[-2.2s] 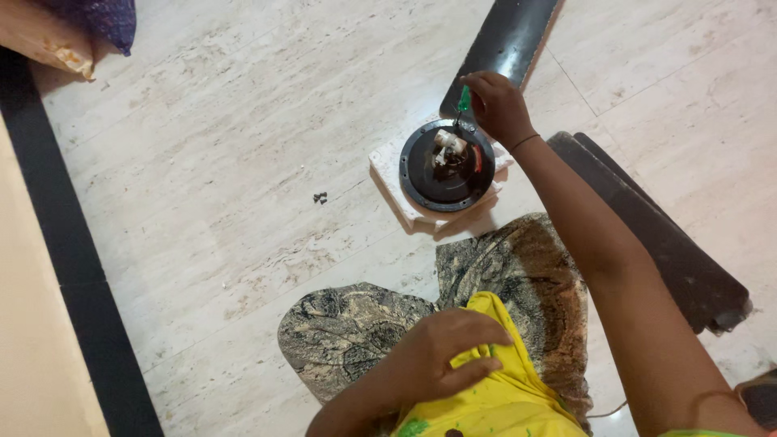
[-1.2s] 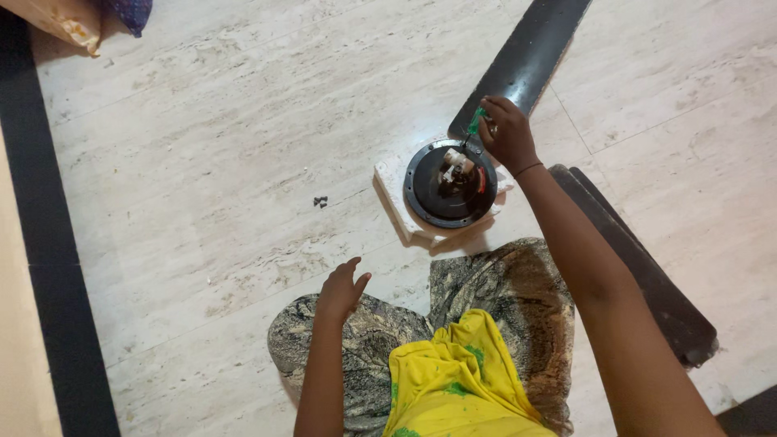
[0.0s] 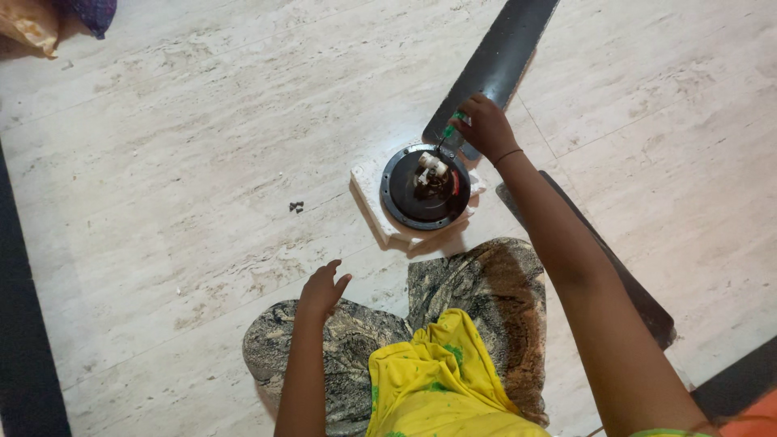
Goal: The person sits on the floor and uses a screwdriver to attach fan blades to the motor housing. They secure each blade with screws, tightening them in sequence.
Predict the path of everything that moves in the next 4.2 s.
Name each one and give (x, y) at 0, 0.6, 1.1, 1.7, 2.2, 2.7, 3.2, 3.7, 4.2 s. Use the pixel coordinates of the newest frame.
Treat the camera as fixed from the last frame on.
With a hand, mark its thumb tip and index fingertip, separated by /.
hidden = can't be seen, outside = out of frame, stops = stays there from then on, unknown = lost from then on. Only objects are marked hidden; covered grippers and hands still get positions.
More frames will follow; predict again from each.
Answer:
left hand: (349, 276)/(338, 261) (350, 273)/(339, 260) (354, 272)/(342, 258) (354, 270)/(343, 255) (354, 270)/(343, 256) (354, 273)/(343, 259) (358, 274)/(347, 260) (361, 273)/(350, 260) (363, 273)/(353, 260)

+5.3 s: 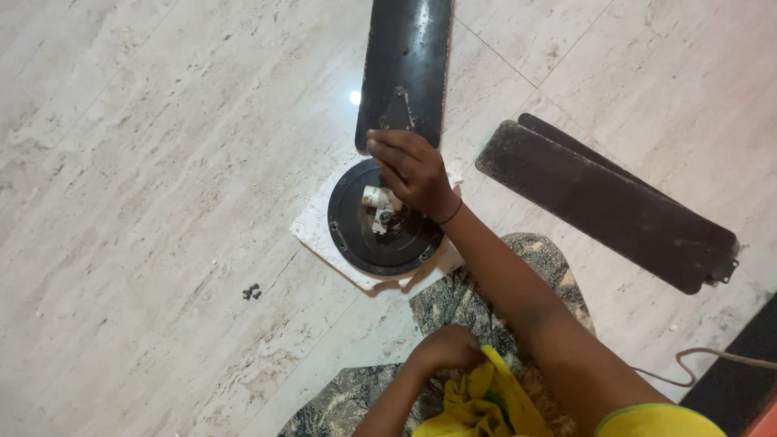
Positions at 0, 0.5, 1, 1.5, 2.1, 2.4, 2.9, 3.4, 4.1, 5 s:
green-handled screwdriver: hidden (369, 148) (365, 156) (368, 157) (375, 160) (380, 147) (371, 147) (381, 148) (395, 149) (381, 147)
left hand: (482, 360)/(469, 367) (488, 366)/(469, 372) (488, 365)/(473, 371) (489, 367)/(476, 375) (485, 370)/(477, 378) (488, 370)/(480, 378) (488, 369)/(477, 379) (492, 368)/(481, 378) (502, 370)/(495, 374) (368, 281)/(335, 254)
right hand: (376, 161)/(370, 145) (369, 152)/(360, 133) (360, 165)/(354, 140) (361, 162)/(356, 139) (362, 168)/(371, 149) (363, 162)/(370, 152) (366, 162)/(358, 149) (370, 162)/(350, 147) (382, 157)/(397, 137) (388, 141)/(379, 123)

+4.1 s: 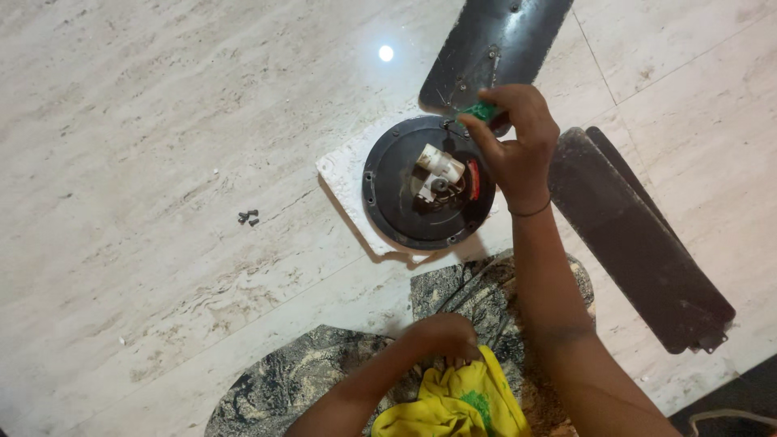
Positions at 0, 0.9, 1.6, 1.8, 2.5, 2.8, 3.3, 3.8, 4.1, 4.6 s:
green-handled screwdriver: (476, 113) (464, 105) (461, 103) (463, 101) (461, 101) (462, 102) (454, 106) (447, 100) (439, 107) (437, 109)
left hand: (475, 360)/(466, 361) (373, 241)/(347, 202) (373, 242)/(348, 198) (374, 242)/(349, 198) (376, 240)/(352, 196) (376, 239)/(352, 196) (375, 241)/(350, 196) (373, 240)/(348, 195) (374, 238)/(346, 187) (375, 229)/(343, 185)
right hand: (460, 116)/(483, 99) (474, 101)/(477, 76) (483, 97)/(478, 80) (489, 91)/(483, 77) (483, 94)/(478, 78) (488, 94)/(483, 80) (478, 102)/(464, 84) (458, 88)/(457, 70) (453, 101)/(445, 86) (434, 87)/(445, 88)

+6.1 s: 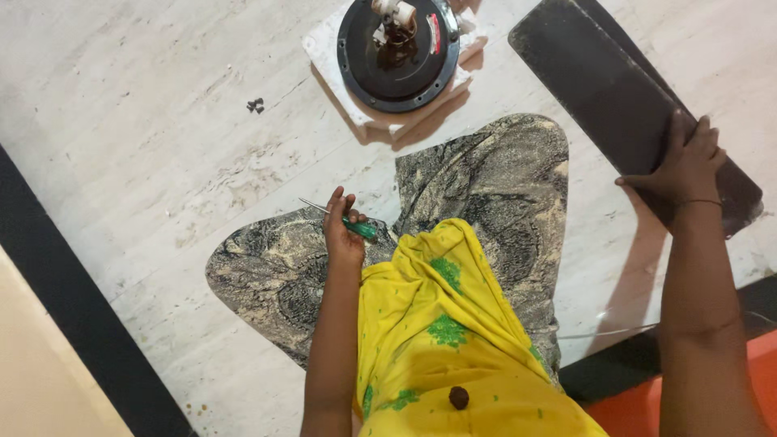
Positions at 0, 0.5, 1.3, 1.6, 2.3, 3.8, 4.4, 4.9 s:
green-handled screwdriver: (350, 223) (361, 226) (357, 235) (336, 209) (242, 179) (244, 150) (255, 149) (258, 144)
dark fan blade with worn tip: (625, 112) (631, 95) (688, 47) (611, 34) (78, 110) (144, 87) (199, 75) (208, 67)
left hand: (343, 200)/(340, 191) (351, 202)/(349, 194) (347, 207)/(347, 194) (329, 175)/(343, 162) (211, 149)/(212, 147) (211, 122)/(219, 129) (225, 122)/(241, 133) (231, 117)/(243, 122)
right hand: (619, 183)/(686, 111) (640, 153)/(701, 85) (694, 85)/(717, 101) outside (173, 77)/(207, 34) (378, 193)/(364, 177) (381, 195)/(372, 182) (381, 200)/(369, 183)

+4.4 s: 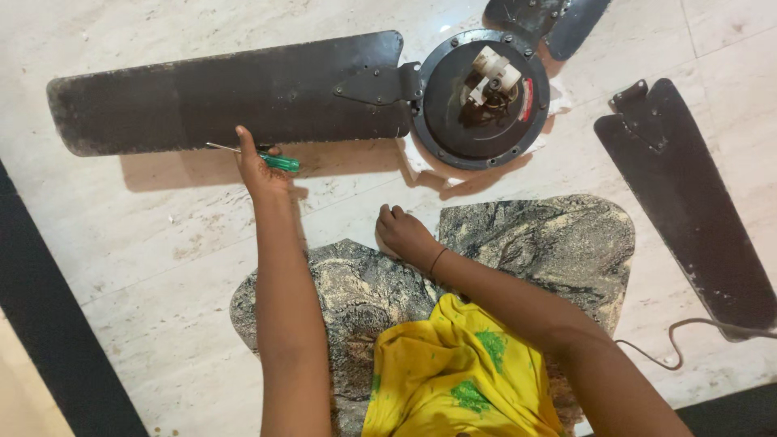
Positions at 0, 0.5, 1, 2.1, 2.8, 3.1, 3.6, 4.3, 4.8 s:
green-handled screwdriver: (266, 159) (270, 155) (278, 161) (286, 159) (293, 157) (295, 169) (285, 202) (301, 207) (379, 205)
dark fan blade with worn tip: (234, 98) (252, 95) (267, 104) (277, 107) (284, 103) (284, 91) stops
left hand: (239, 127)/(251, 136) (247, 122)/(256, 125) (256, 126)/(265, 131) (266, 128)/(275, 132) (271, 126)/(284, 139) (274, 144)/(281, 146) (266, 170)/(270, 162) (275, 183)/(287, 176) (358, 182)/(382, 167)
right hand: (393, 233)/(386, 218) (393, 240)/(384, 221) (376, 216)/(376, 197) (395, 207)/(388, 196) (396, 218)/(391, 213) (394, 218)/(391, 213) (400, 215)/(397, 212) (406, 203)/(409, 199) (396, 209)/(398, 195)

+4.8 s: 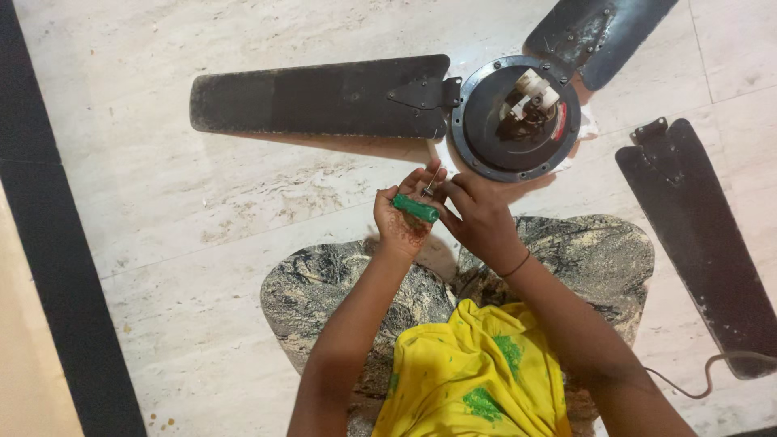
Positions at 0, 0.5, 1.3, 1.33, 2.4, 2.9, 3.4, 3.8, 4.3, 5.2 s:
green-handled screwdriver: (414, 206) (391, 193) (399, 189) (399, 188) (397, 175) (397, 174) (398, 176) stops
small dark screw: (435, 191) (438, 142) (443, 78) (444, 77) (444, 96) (443, 96) (440, 94) hidden hidden hidden
left hand: (395, 185)/(423, 171) (376, 161)/(380, 163) (381, 152)/(391, 162) (380, 153)/(390, 160) (384, 144)/(383, 148) stops
right hand: (437, 206)/(442, 192) (494, 111)/(494, 101) (450, 78)/(445, 72) (450, 78)/(446, 72) (450, 91)/(447, 92) (449, 92)/(447, 95) (447, 84)/(441, 85) (451, 83)/(443, 82) (451, 91)/(446, 93) (448, 95)/(452, 91)

